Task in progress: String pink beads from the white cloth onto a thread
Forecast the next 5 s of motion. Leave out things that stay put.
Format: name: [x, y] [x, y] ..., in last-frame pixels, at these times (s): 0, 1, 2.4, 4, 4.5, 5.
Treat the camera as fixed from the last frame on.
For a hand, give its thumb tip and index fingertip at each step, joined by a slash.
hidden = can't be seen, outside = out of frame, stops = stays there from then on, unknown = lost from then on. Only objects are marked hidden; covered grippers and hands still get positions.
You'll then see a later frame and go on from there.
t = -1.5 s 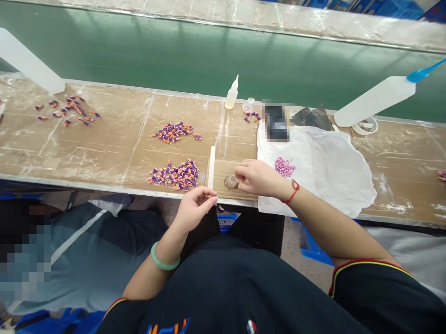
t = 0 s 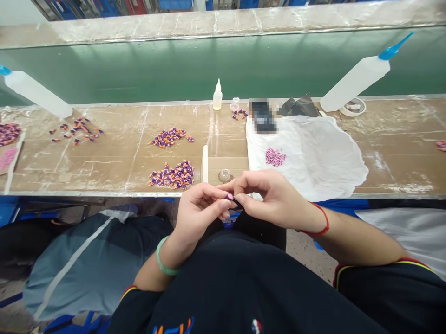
left hand: [234, 201]/[225, 200] [232, 193]/[224, 191] [197, 134]/[195, 134] [286, 191]/[276, 181] unknown
right hand: [239, 199]/[245, 207] [245, 184]/[239, 188] [299, 162]/[293, 163] [288, 179]/[298, 184] [282, 180]/[282, 186] [298, 189]/[296, 196]

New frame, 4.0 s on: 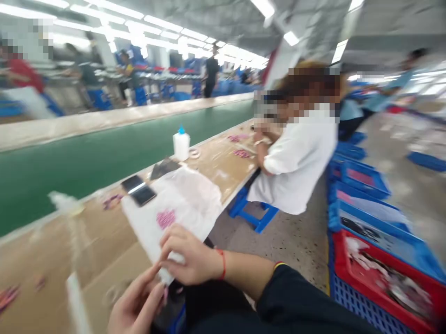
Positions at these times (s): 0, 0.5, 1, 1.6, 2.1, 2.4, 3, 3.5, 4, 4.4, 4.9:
small purple and orange piece: hidden hidden hidden hidden [144, 312] [139, 318] [127, 318] [113, 322] outside outside outside
right hand: [161, 263]/[168, 263] [165, 259]/[168, 266] [160, 279]/[165, 284] [151, 291]/[152, 299] [152, 299]/[157, 304] [146, 303]/[151, 309] [134, 306]/[137, 313] [128, 297]/[132, 302] [133, 277]/[136, 280] [127, 284]/[135, 283] outside

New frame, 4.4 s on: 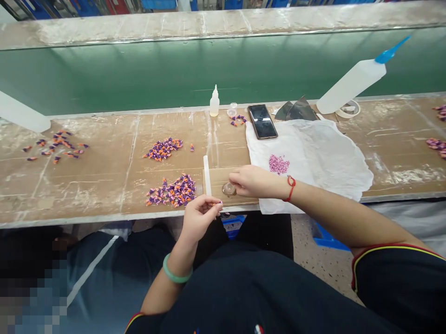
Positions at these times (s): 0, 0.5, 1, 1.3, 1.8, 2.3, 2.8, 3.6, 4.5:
small purple and orange piece: [220, 203] [233, 205] [245, 215] [247, 217] [246, 218] [245, 212] hidden hidden hidden
left hand: [225, 205]/[220, 205] [238, 213]/[230, 206] [250, 223]/[241, 217] [253, 226]/[244, 219] [251, 224]/[243, 219] [252, 220]/[242, 214] [191, 187]/[192, 185] [196, 146]/[195, 145] [246, 203]/[242, 203]
right hand: [234, 185]/[240, 189] [240, 204]/[248, 207] [254, 215]/[258, 220] [254, 217]/[261, 226] [249, 217]/[266, 227] [250, 213]/[263, 221] [282, 183]/[281, 188] [317, 174]/[310, 178] [283, 177]/[280, 180]

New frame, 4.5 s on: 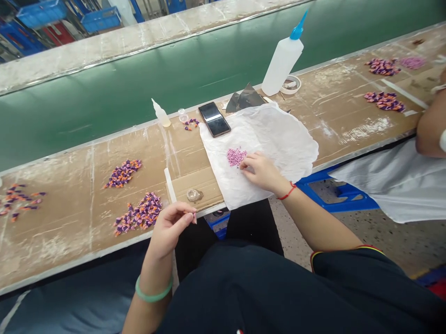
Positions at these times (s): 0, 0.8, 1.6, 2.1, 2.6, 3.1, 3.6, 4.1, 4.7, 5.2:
small purple and orange piece: [194, 215] [202, 226] [222, 200] [222, 207] [221, 214] [190, 224] [180, 228] [180, 224] [168, 240] [171, 246]
left hand: [193, 213]/[194, 213] [202, 222]/[201, 229] [224, 200]/[223, 206] [226, 207]/[222, 213] [224, 214]/[220, 220] [193, 224]/[190, 224] [184, 228]/[182, 228] [182, 226]/[181, 224] [173, 248]/[166, 242] [172, 256]/[171, 248]
right hand: [243, 170]/[241, 173] [239, 174]/[238, 178] [232, 188]/[231, 194] [228, 203]/[228, 212] [227, 212]/[230, 216] [202, 197]/[205, 202] [198, 192]/[202, 193] [194, 196]/[197, 198] [175, 240]/[184, 242] [178, 245]/[185, 251]

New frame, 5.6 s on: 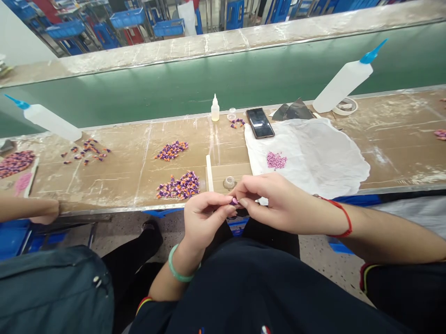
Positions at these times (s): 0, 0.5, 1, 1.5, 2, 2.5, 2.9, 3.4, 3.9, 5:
small purple and orange piece: [234, 200] [234, 199] [228, 186] hidden hidden hidden hidden hidden hidden hidden
small purple and orange piece: hidden hidden hidden hidden hidden [175, 155] [218, 179] [222, 186] [240, 187] [235, 202]
left hand: [237, 206]/[232, 203] [238, 206]/[232, 203] [230, 189]/[226, 188] [170, 168]/[170, 166] [166, 160]/[168, 159] [176, 154]/[173, 157] [219, 180]/[215, 179] [225, 187]/[219, 188] [243, 189]/[235, 187] [238, 200]/[232, 200]
right hand: [243, 201]/[246, 211] [243, 199]/[246, 211] [254, 174]/[248, 177] [257, 168]/[257, 177] [266, 166]/[263, 175] [290, 166]/[286, 167] [282, 170]/[278, 172] [307, 181]/[307, 183] [353, 204]/[347, 205] [286, 168]/[281, 165]

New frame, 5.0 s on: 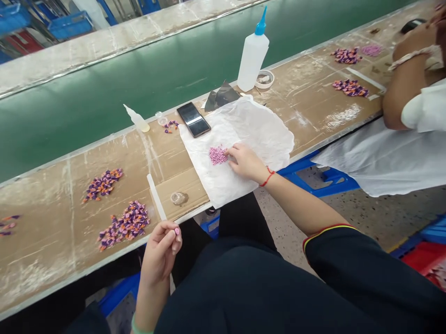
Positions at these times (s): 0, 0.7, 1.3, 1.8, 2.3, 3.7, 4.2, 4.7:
small purple and orange piece: [177, 231] [179, 220] [180, 222] [193, 219] hidden [173, 230] [170, 229] [159, 230]
left hand: [177, 229]/[176, 229] [178, 218]/[177, 219] [179, 219]/[179, 221] [192, 214]/[192, 219] [209, 203]/[211, 208] [175, 233]/[174, 228] [173, 231]/[173, 228] [158, 233]/[160, 231]
right hand: [230, 161]/[225, 160] [229, 171]/[227, 172] [230, 170]/[231, 171] [230, 169]/[228, 173] [213, 195]/[216, 206] [184, 195]/[188, 199] [182, 196]/[186, 198] [177, 199]/[182, 201]

